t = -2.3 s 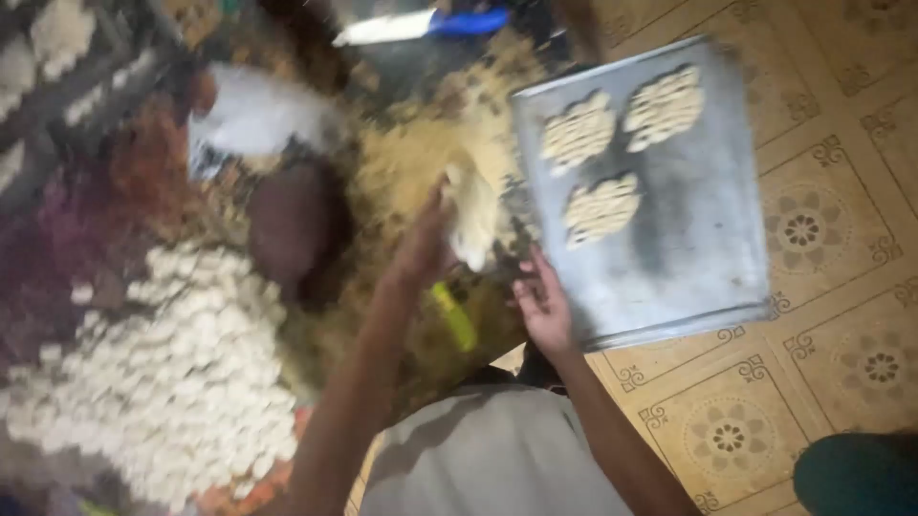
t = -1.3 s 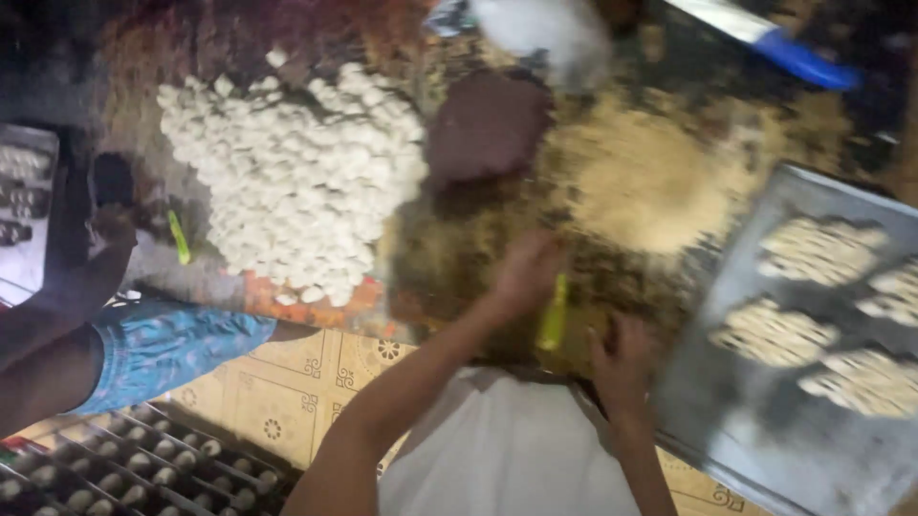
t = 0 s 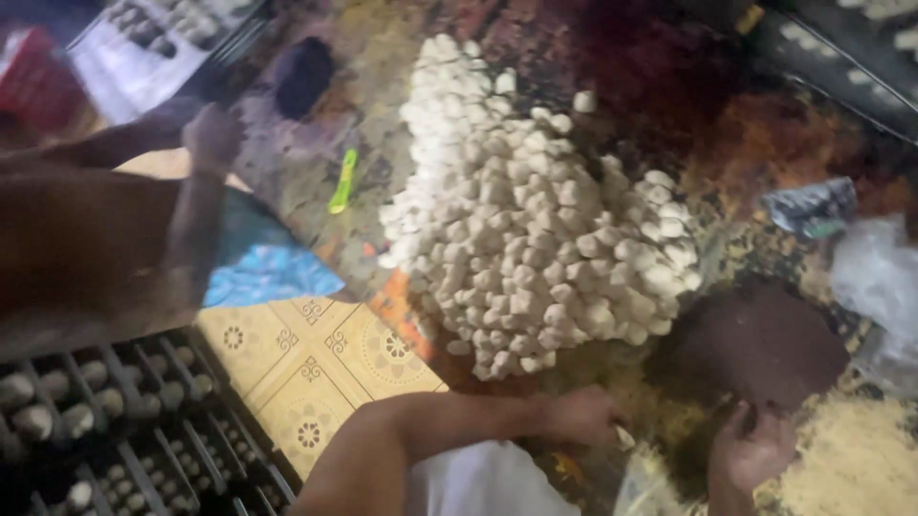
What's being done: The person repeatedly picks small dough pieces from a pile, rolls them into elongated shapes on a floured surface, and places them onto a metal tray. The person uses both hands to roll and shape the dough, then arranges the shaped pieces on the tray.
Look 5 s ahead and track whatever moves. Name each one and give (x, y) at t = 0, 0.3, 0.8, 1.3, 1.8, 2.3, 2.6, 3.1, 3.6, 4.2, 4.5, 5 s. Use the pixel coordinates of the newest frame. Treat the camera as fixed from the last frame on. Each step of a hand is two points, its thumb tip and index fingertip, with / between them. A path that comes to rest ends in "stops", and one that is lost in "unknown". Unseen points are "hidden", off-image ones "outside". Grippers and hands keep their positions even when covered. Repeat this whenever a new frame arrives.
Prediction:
small white dough piece: (622, 434) (624, 443) (647, 447) (647, 438) (655, 447) (645, 471) (638, 456) (625, 454) (655, 407) stops
left hand: (614, 434)/(629, 433) (625, 458)/(629, 448) (640, 476)/(625, 480) (638, 460)/(645, 452) (649, 471)/(667, 444) (641, 473)/(636, 464) (646, 479)/(652, 460) (619, 470)/(639, 440) (648, 350)/(658, 344) (631, 472)/(637, 450) (628, 456)/(629, 446) (617, 459)/(631, 429)
right hand: (754, 404)/(754, 403) (743, 402)/(751, 407) (640, 494)/(655, 476) (651, 462)/(663, 445) (656, 466)/(667, 465) outside/(659, 497) (648, 483)/(657, 472) (641, 485)/(646, 478) (733, 430)/(738, 427) (697, 420)/(711, 419) (642, 491)/(648, 472) (629, 461)/(636, 456)

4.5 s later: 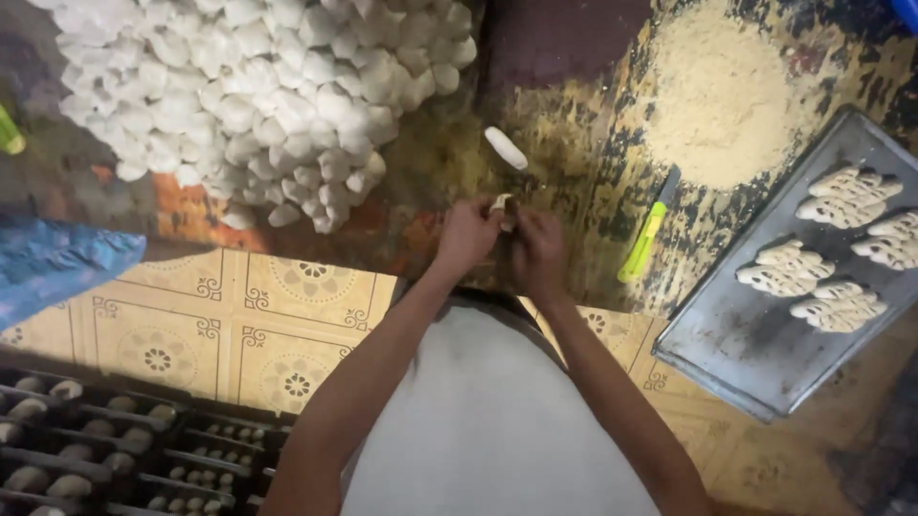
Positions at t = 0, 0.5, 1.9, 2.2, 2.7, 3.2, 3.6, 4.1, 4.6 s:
small white dough piece: (501, 206) (489, 201) (492, 216) (491, 221) (519, 185) (524, 155) stops
small white dough piece: hidden hidden hidden hidden hidden hidden (466, 189) (492, 218) hidden
left hand: (499, 212)/(499, 203) (495, 222)/(491, 185) (491, 229)/(494, 206) (493, 233)/(495, 211) (469, 242)/(470, 207) (430, 84)/(455, 49) (465, 181)/(457, 183) (491, 220)/(494, 215) (484, 227)/(487, 220)
right hand: (516, 232)/(512, 211) (499, 216)/(503, 206) (498, 232)/(499, 214) (499, 234)/(505, 216) (529, 201)/(534, 197) (581, 94)/(598, 67) (567, 67)/(570, 84) (509, 242)/(511, 227) (488, 221)/(490, 211)

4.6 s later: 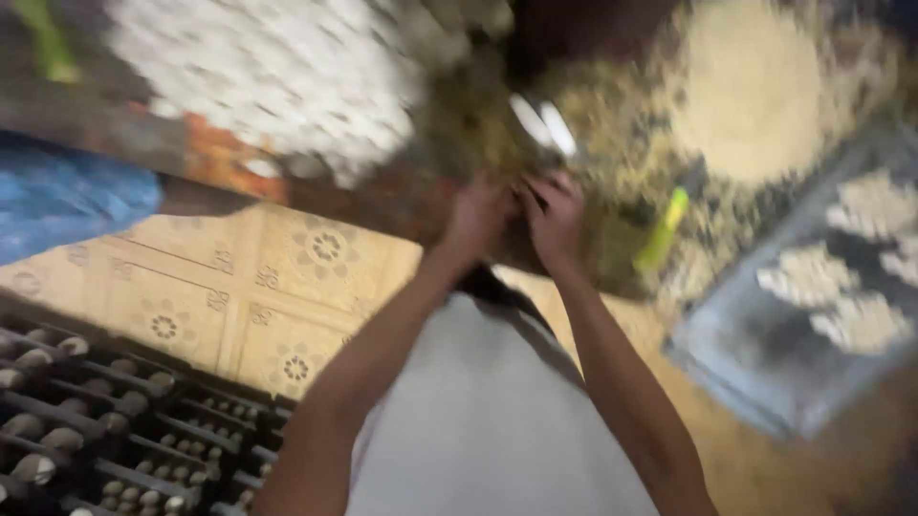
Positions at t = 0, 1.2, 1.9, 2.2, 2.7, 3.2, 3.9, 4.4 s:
small white dough piece: hidden (521, 201) (517, 212) (514, 199) (531, 150) stops
small white dough piece: hidden hidden hidden hidden hidden (477, 163) (458, 160) (527, 201)
small white dough piece: hidden hidden hidden hidden hidden (461, 150) (391, 83) (469, 160)
left hand: (512, 197)/(516, 191) (516, 211)/(520, 185) (515, 221)/(520, 200) (497, 217)/(500, 185) (498, 28)/(508, 11) (447, 144)/(456, 136) (379, 91)/(366, 105) (527, 209)/(530, 199)
right hand: (518, 186)/(521, 177) (523, 219)/(524, 197) (531, 221)/(533, 202) (529, 210)/(525, 203) (588, 128)/(584, 127) (648, 43)/(640, 51) (457, 166)/(461, 154) (526, 246)/(532, 207)

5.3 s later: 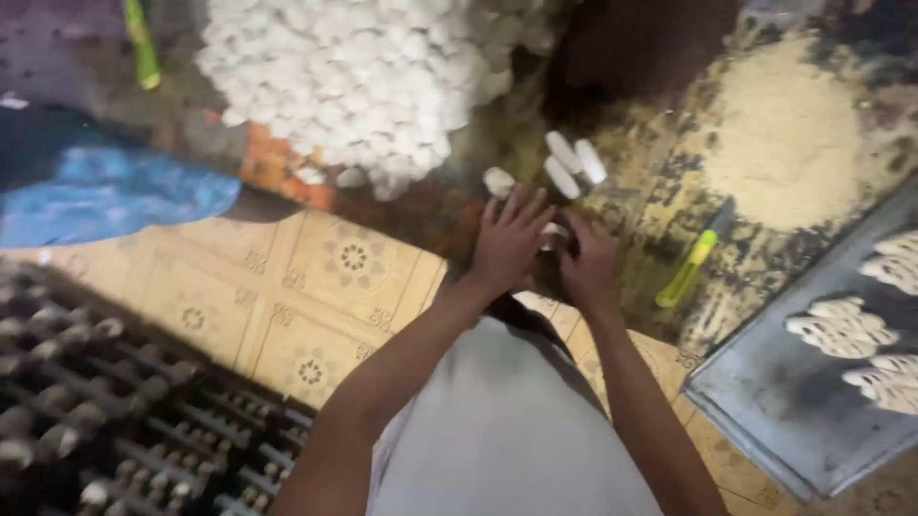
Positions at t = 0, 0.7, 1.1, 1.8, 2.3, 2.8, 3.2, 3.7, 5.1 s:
small white dough piece: (551, 231) (545, 241) (548, 225) (552, 194) stops
small white dough piece: (498, 182) (498, 182) (498, 182) (494, 195) (529, 214) (540, 226) hidden hidden (535, 239)
left hand: (549, 236)/(555, 209) (548, 253)/(553, 230) (541, 244)/(549, 226) (496, 205)/(494, 192) (526, 215)/(527, 202) (539, 230)/(534, 215) (528, 231)/(534, 220) (521, 240)/(526, 223) (535, 248)/(541, 225)
right hand: (550, 238)/(562, 214) (555, 256)/(557, 239) (548, 246)/(548, 230) (653, 90)/(661, 87) (595, 130)/(602, 130) (536, 260)/(540, 234) (537, 234)/(536, 214) (531, 241)/(541, 219) (549, 250)/(548, 241)

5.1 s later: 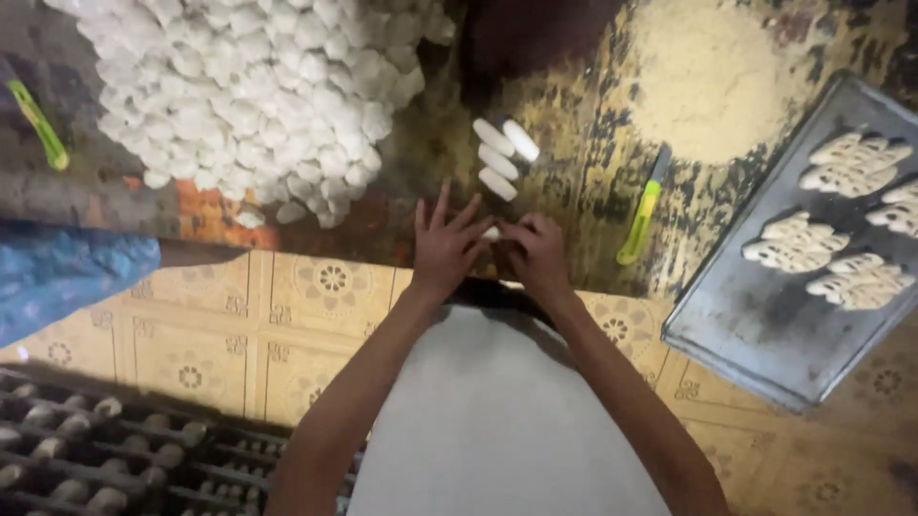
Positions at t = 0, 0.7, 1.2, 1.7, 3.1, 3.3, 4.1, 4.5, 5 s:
small white dough piece: (492, 232) (511, 198) (526, 171) stops
small white dough piece: hidden hidden (461, 38) (471, 213) (489, 241) (494, 232) (515, 199) (526, 180) hidden
left hand: (491, 243)/(492, 220) (499, 188)/(505, 166) (459, 54)/(454, 33) (476, 214)/(477, 210) (486, 248)/(487, 235) (485, 236)/(485, 219) (486, 246)/(483, 231) (494, 210)/(506, 194) (535, 166)/(533, 144)
right hand: (506, 242)/(502, 233) (518, 169)/(531, 158) (581, 59)/(601, 21) (557, 90)/(554, 90) (493, 251)/(498, 238) (497, 241)/(498, 221) (489, 245)/(483, 233) (527, 190)/(528, 183) (638, 216)/(657, 217)

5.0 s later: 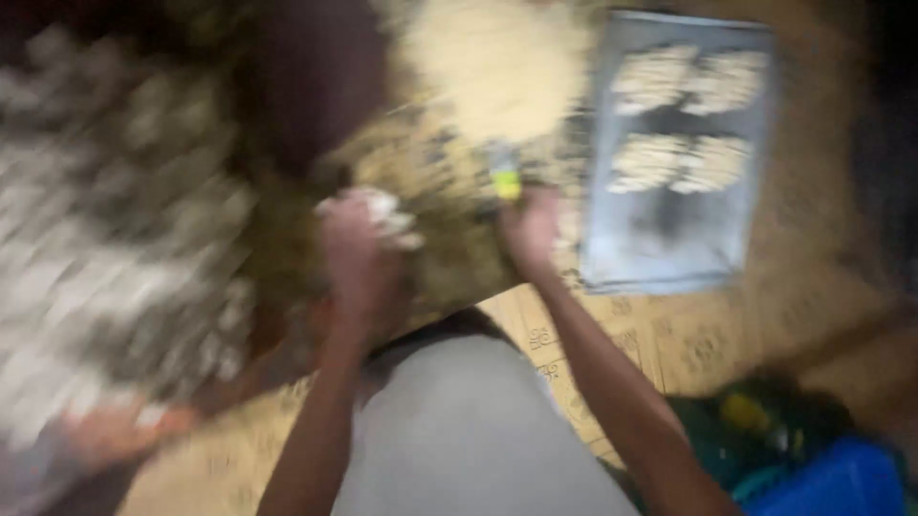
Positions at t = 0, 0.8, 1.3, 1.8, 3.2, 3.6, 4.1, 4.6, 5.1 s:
yellow-green utility knife: (506, 186) (440, 293) (426, 294) (417, 290) (402, 298) (389, 296) (385, 290) (435, 326) (485, 222)
small white dough piece: (338, 207) (338, 207) (338, 207) (338, 207) (338, 207) (338, 207) (338, 207) (338, 207) (361, 203)
left hand: (388, 218)/(375, 198) (378, 235)/(369, 200) (387, 238)/(370, 205) (371, 229)/(362, 200) (358, 247)/(346, 221) (346, 239)/(338, 215) (343, 242)/(328, 216) (348, 250)/(331, 225) (365, 250)/(355, 182)
right hand: (507, 205)/(522, 197) (425, 273)/(413, 228) (405, 273)/(385, 233) (394, 278)/(366, 237) (375, 285)/(354, 241) (362, 287)/(337, 239) (357, 274)/(331, 228) (414, 321)/(396, 282) (385, 274)/(397, 182)

